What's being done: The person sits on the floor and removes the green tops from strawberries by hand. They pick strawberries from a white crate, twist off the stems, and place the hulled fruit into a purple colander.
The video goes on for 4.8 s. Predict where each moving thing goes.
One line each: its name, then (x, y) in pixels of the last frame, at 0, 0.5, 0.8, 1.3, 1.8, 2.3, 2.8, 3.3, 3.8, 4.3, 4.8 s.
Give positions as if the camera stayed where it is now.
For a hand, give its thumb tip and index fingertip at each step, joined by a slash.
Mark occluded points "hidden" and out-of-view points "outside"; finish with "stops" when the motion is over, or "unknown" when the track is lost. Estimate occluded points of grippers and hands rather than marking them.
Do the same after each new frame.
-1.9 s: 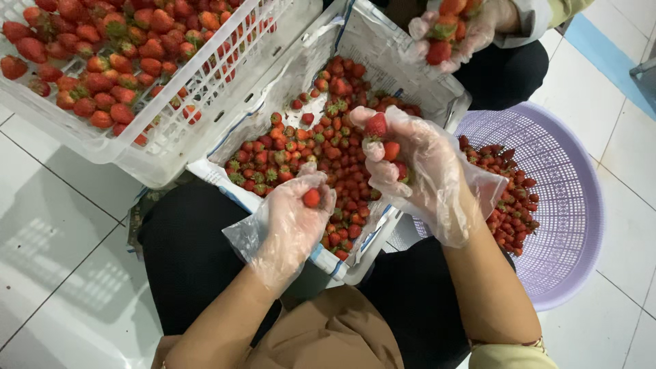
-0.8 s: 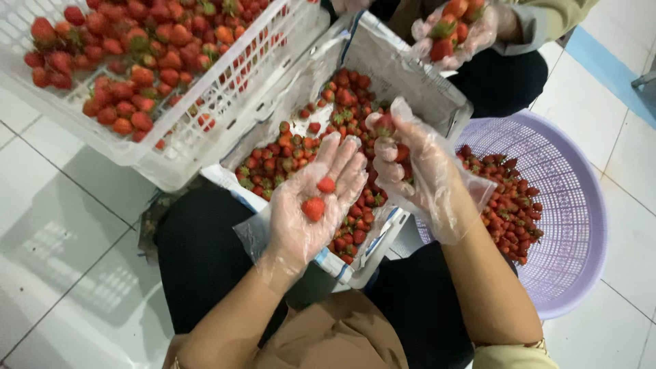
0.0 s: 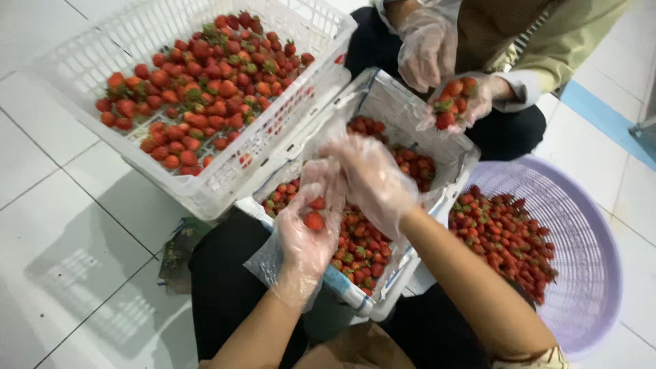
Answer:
handful of strawberries: (387, 220) (375, 243) hidden hidden hidden hidden hidden hidden hidden hidden hidden
left hand: (309, 188)/(310, 164) (329, 200)/(333, 178) (255, 195)/(255, 167) (258, 186)/(261, 162) (270, 188)/(277, 168) (265, 185)/(278, 167) (266, 182)/(280, 165) (268, 186)/(283, 167) (273, 188)/(287, 171) (284, 189)/(299, 174) (320, 197)/(331, 186)
right hand: (333, 149)/(327, 159) (383, 210)/(377, 223) (542, 221)/(550, 216) (332, 223)/(334, 191) (308, 231)/(322, 208) (314, 228)/(326, 204) (322, 238)/(318, 216) (330, 242)/(311, 222) (299, 241)/(312, 221) (303, 248)/(303, 235) (342, 189)/(350, 172)

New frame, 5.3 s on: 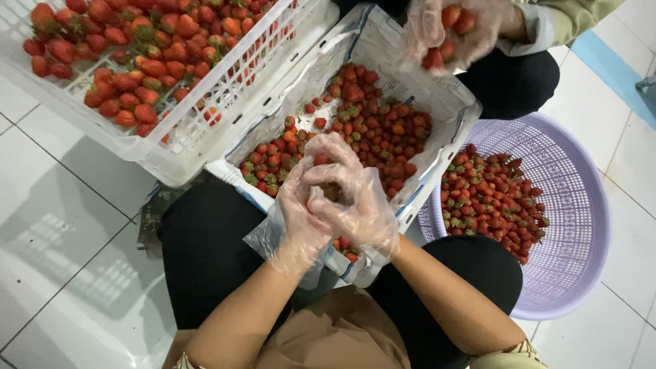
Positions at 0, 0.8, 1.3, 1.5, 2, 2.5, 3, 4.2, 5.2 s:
handful of strawberries: (326, 179) (333, 191) (317, 194) (321, 202) (316, 190) (317, 188) (328, 200) stops
small bunch of strawberries: hidden hidden (397, 147) (403, 146) (405, 160) (398, 160) hidden (389, 153) (388, 155)
left hand: (300, 161)/(319, 146) (316, 161)/(335, 142) (299, 167)/(317, 149) (300, 173)/(320, 153) (297, 162)/(319, 142) (297, 160)/(320, 142) (315, 170)/(331, 165) (316, 169)/(343, 152) (311, 168)/(339, 151)
right hand: (316, 202)/(314, 178) (364, 168)/(356, 161) (414, 129)/(408, 130) (417, 124)/(409, 120) (421, 162)/(411, 127) (415, 164)/(402, 133) (348, 178)/(343, 173) (395, 138)/(379, 136) (391, 141)/(387, 134)

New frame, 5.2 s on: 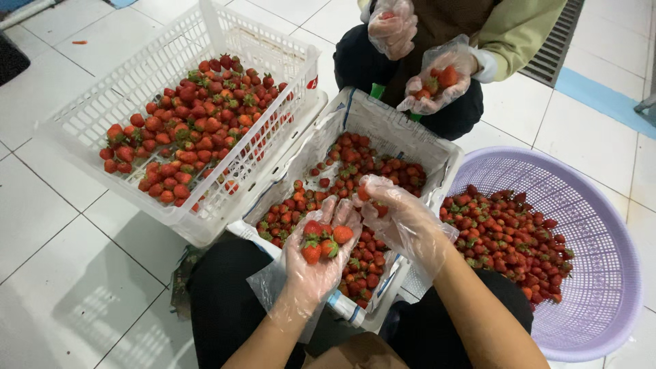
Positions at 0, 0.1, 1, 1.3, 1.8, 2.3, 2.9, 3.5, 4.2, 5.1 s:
right hand: (369, 187)/(367, 183) (369, 187)/(369, 182) (379, 173)/(365, 187) (379, 174)/(365, 188) (375, 175)/(369, 191) (386, 171)/(353, 182) (381, 165)/(357, 189) (343, 233)/(341, 227) (382, 169)/(358, 209) (382, 170)/(373, 205)

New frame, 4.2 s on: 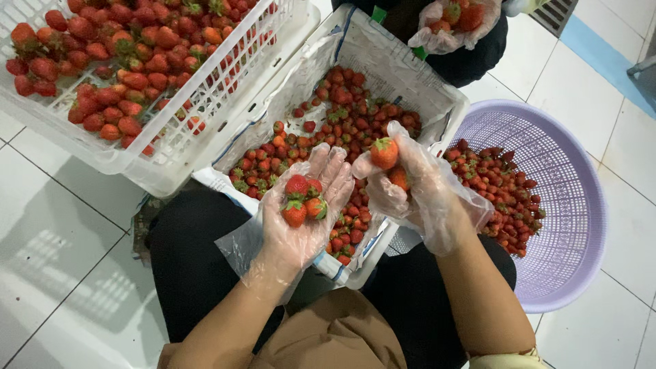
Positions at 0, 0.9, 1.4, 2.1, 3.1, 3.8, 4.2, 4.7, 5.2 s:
handful of strawberries: (303, 201) (303, 202) (304, 201) (303, 201) (303, 201) (304, 199) (306, 202) (330, 219) (325, 213)
small bunch of strawberries: (390, 162) (382, 154) (382, 157) (378, 151) (380, 158) (370, 167) (393, 157) (394, 163) (396, 169)
left hand: (294, 170)/(322, 147) (294, 172)/(320, 153) (294, 171)/(320, 153) (292, 170)/(321, 152) (295, 170)/(323, 154) (294, 168)/(323, 150) (296, 173)/(325, 151) (324, 184)/(351, 180) (319, 176)/(356, 167)
right hand: (400, 124)/(364, 172) (400, 125)/(381, 167) (390, 128)/(359, 157) (395, 135)/(360, 127) (389, 128)/(362, 132) (374, 139)/(358, 142) (389, 123)/(386, 137) (344, 189)/(333, 185) (416, 121)/(370, 159)

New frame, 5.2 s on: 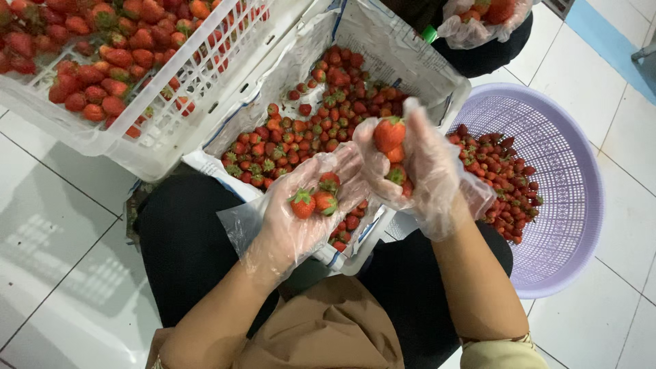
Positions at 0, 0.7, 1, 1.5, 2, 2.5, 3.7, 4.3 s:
handful of strawberries: (318, 197) (320, 203) (306, 199) (307, 200) (292, 187) (314, 194) (452, 124) hidden
small bunch of strawberries: (394, 152) (385, 138) (381, 132) (390, 129) (534, 156) hidden hidden hidden
left hand: (311, 158)/(351, 149) (310, 157)/(342, 153) (299, 151)/(345, 141) (297, 148)/(346, 138) (278, 152)/(307, 126) (303, 160)/(329, 145) (277, 137)/(299, 111) (189, 131)/(206, 94)
right hand: (417, 99)/(366, 140) (334, 190)/(320, 172) (391, 108)/(359, 112) (404, 98)/(376, 96) (564, 112)/(560, 120) (314, 203)/(316, 182) (449, 109)/(451, 109) (300, 208)/(286, 180)

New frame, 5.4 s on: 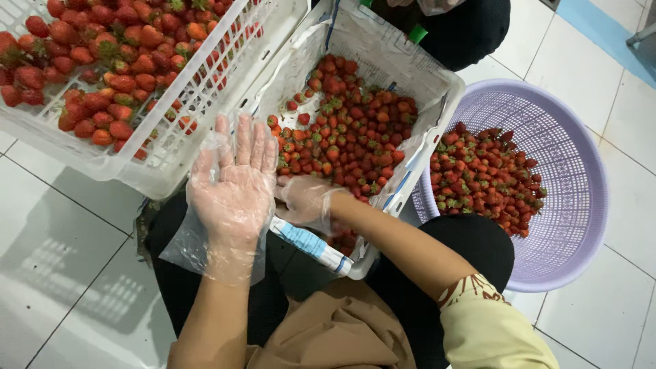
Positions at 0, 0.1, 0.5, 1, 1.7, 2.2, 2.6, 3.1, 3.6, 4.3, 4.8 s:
handful of strawberries: hidden hidden hidden hidden hidden hidden hidden (340, 149) (306, 174) (308, 179) (307, 189)
left hand: (203, 147)/(223, 114) (204, 146)/(223, 114) (207, 146)/(226, 115) (209, 147)/(226, 116) (212, 147)/(228, 118) (219, 149)/(232, 123) (220, 151)/(234, 124) (291, 150)/(304, 137) (290, 156)/(305, 131) (287, 150)/(301, 139) (286, 159)/(303, 147)
right hand: (280, 216)/(265, 194) (293, 218)/(267, 196) (289, 219)/(285, 208) (300, 219)/(289, 212) (297, 219)/(277, 198) (291, 223)/(284, 208) (295, 228)/(288, 221) (319, 138)/(333, 124) (289, 198)/(303, 190) (368, 154)/(332, 165) (340, 193)/(339, 174)

